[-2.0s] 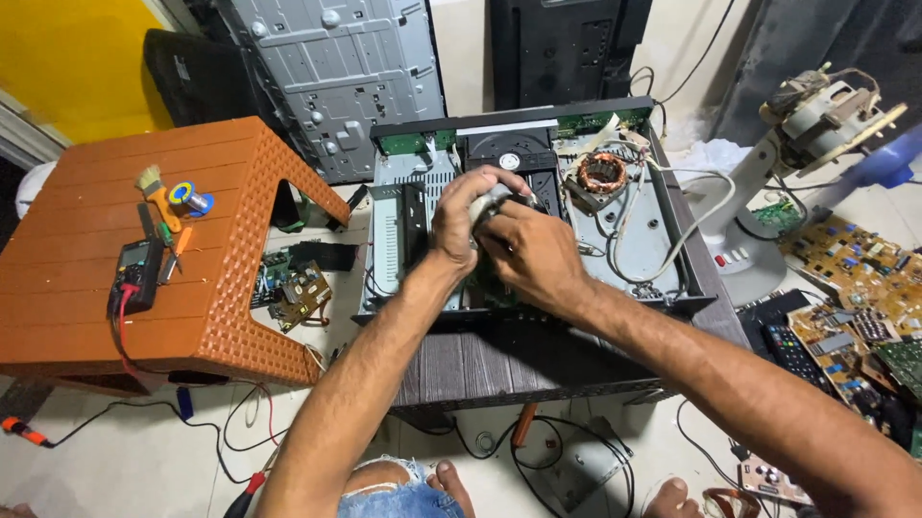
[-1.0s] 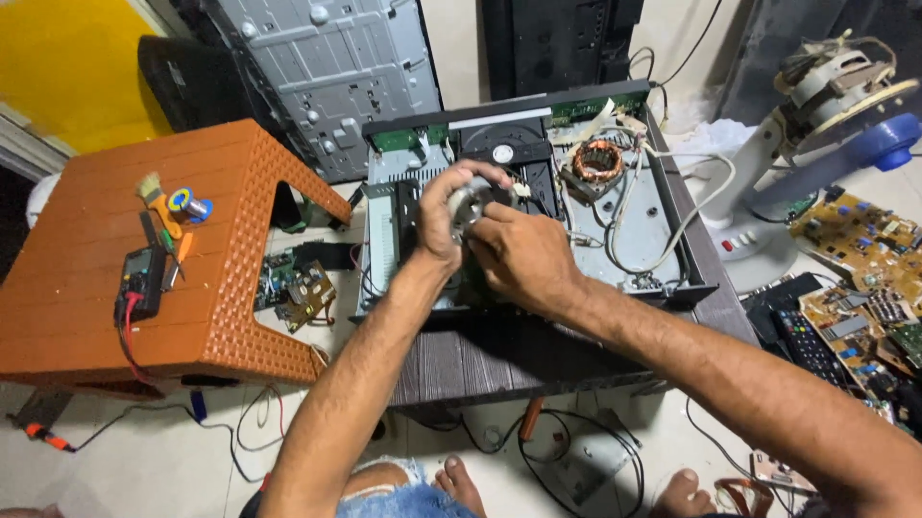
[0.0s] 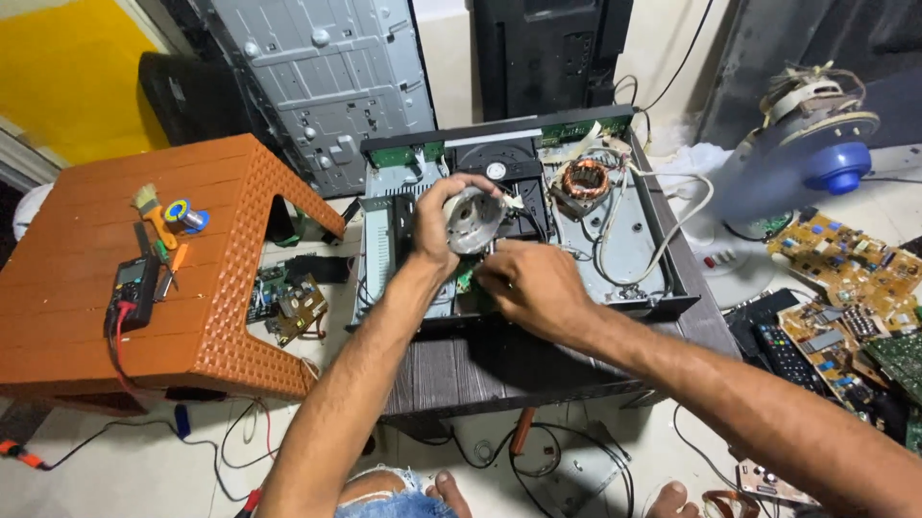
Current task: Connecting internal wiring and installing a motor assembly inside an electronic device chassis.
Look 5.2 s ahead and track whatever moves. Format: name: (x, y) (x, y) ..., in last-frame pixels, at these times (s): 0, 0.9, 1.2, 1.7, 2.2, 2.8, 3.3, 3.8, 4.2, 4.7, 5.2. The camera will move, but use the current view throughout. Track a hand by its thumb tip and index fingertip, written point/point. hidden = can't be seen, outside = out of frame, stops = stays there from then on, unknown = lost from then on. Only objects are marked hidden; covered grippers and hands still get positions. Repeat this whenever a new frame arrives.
round silver metal motor end cover: (473, 219) (484, 220) (482, 220) (484, 222) stops
left hand: (465, 183)/(498, 184) (471, 187)/(502, 189) (469, 189)/(501, 190) (467, 188)/(501, 189) (475, 190)/(509, 192) (485, 191)/(520, 194) (481, 190)/(514, 196) (485, 192)/(516, 200) (490, 189)/(520, 198) stops
right hand: (491, 277)/(489, 284) (487, 271)/(481, 256) (481, 263)/(478, 259) (493, 272)/(483, 272) (494, 261)/(491, 270) (508, 261)/(503, 262) (487, 250)/(483, 255) (497, 257)/(494, 267) (493, 260)/(483, 265) (504, 253)/(498, 241) (484, 250)/(482, 245)

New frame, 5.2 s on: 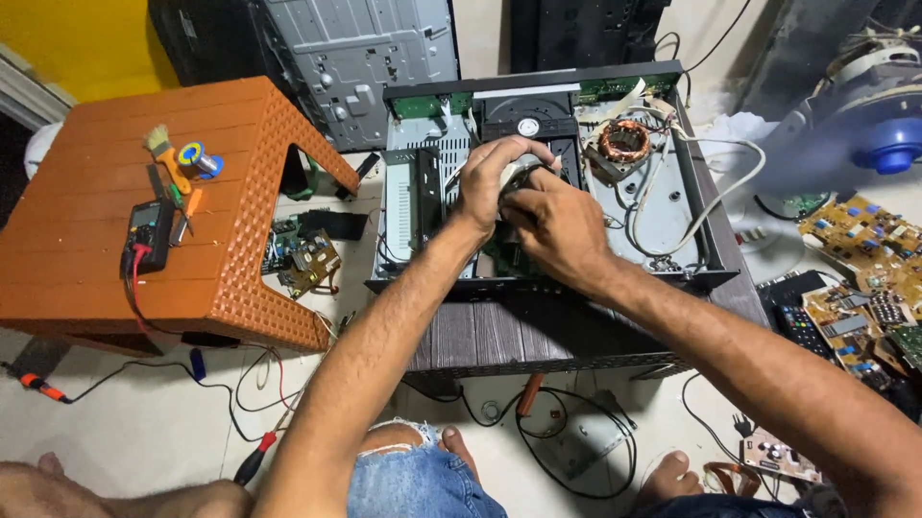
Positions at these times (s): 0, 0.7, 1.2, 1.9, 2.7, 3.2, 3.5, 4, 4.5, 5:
right hand: (510, 214)/(508, 208) (521, 229)/(516, 230) (524, 215)/(527, 209) (516, 219)/(523, 219) (522, 227)/(517, 216) (521, 219)/(518, 204) (524, 201)/(522, 195) (512, 215)/(510, 217) stops

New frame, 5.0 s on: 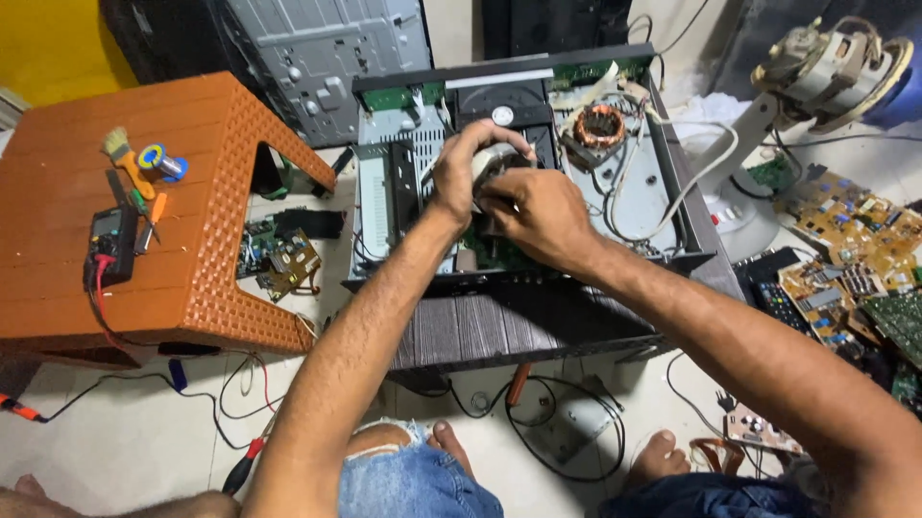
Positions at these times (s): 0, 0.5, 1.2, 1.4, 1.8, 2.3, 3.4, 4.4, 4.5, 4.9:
right hand: (496, 203)/(494, 207) (496, 214)/(496, 217) (500, 206)/(497, 204) (505, 193)/(506, 197) (495, 203)/(507, 214) (501, 200)/(503, 218) (501, 192)/(504, 209) (512, 242)/(504, 250) (523, 229)/(517, 221) (491, 205)/(489, 212)

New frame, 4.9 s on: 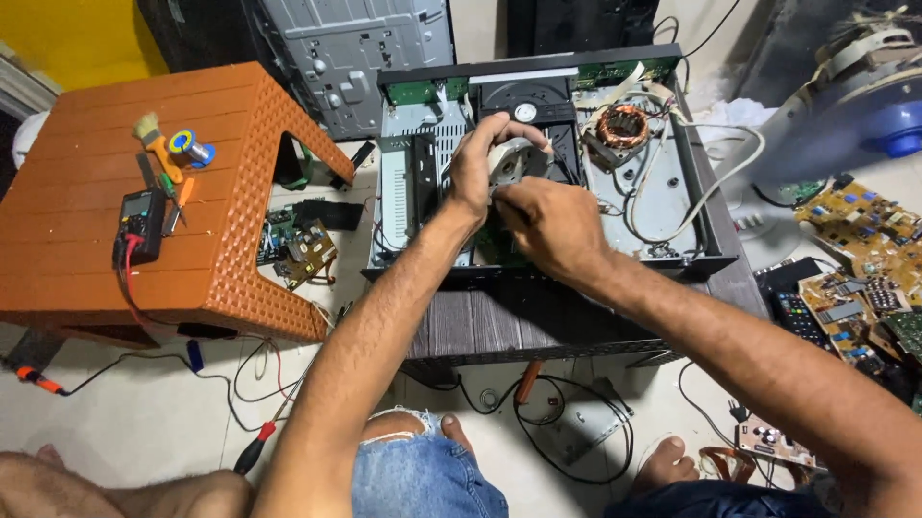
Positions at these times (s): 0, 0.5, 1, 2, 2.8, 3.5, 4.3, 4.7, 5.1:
left hand: (507, 118)/(547, 137) (510, 123)/(551, 138) (500, 119)/(539, 140) (497, 120)/(535, 136) (491, 117)/(536, 139) (489, 113)/(537, 137) (489, 111)/(535, 130) (486, 111)/(532, 131) (495, 111)/(545, 132)
right hand: (506, 202)/(504, 208) (510, 198)/(518, 207) (531, 216)/(529, 213) (518, 222)/(507, 213) (518, 212)/(499, 201) (516, 218)/(501, 213) (517, 214)/(497, 206) (511, 209)/(500, 214) (520, 202)/(503, 202)

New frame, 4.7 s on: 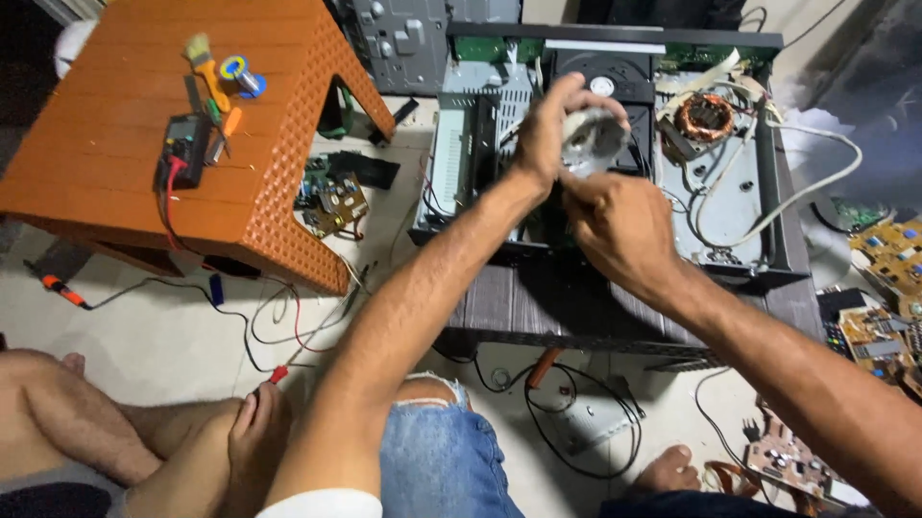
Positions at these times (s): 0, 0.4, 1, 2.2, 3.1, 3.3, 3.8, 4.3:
left hand: (576, 85)/(619, 115) (587, 86)/(633, 118) (572, 76)/(625, 114) (571, 65)/(628, 106) (549, 69)/(608, 106) stops
right hand: (578, 194)/(565, 198) (589, 189)/(570, 185) (599, 187)/(592, 175) (582, 187)/(569, 175) (574, 200)/(552, 175) (582, 194)/(562, 172) (562, 197)/(557, 174) (568, 188)/(559, 177)

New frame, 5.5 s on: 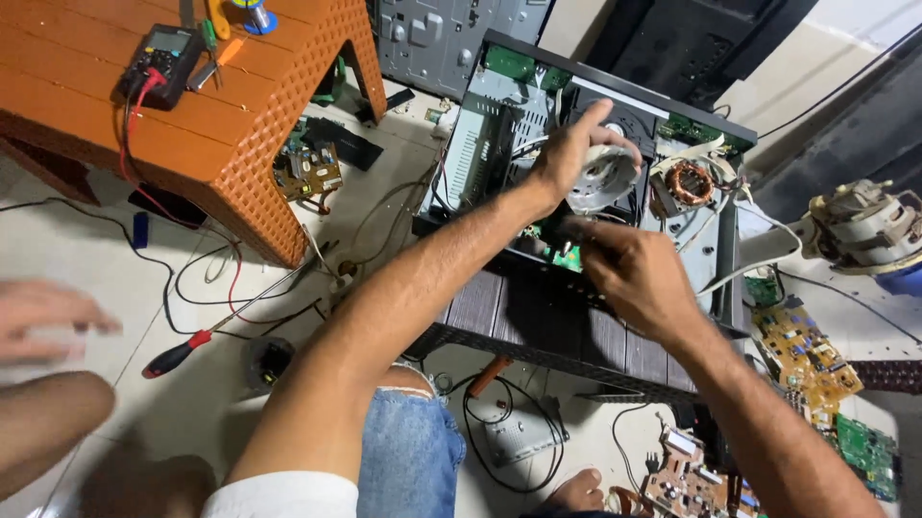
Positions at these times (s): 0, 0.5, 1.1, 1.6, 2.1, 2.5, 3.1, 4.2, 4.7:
left hand: (603, 106)/(637, 161) (604, 107)/(640, 163) (612, 112)/(645, 166) (606, 107)/(640, 166) (612, 116)/(640, 174) (622, 104)/(645, 150) (622, 99)/(653, 160) (612, 100)/(649, 162) (608, 101)/(641, 164)
right hand: (587, 252)/(564, 230) (593, 202)/(599, 200) (583, 205)/(582, 212) (584, 242)/(579, 245) (580, 208)/(579, 206) (576, 205)/(580, 192) (587, 205)/(581, 200) (588, 205)/(592, 203) (583, 211)/(590, 217)

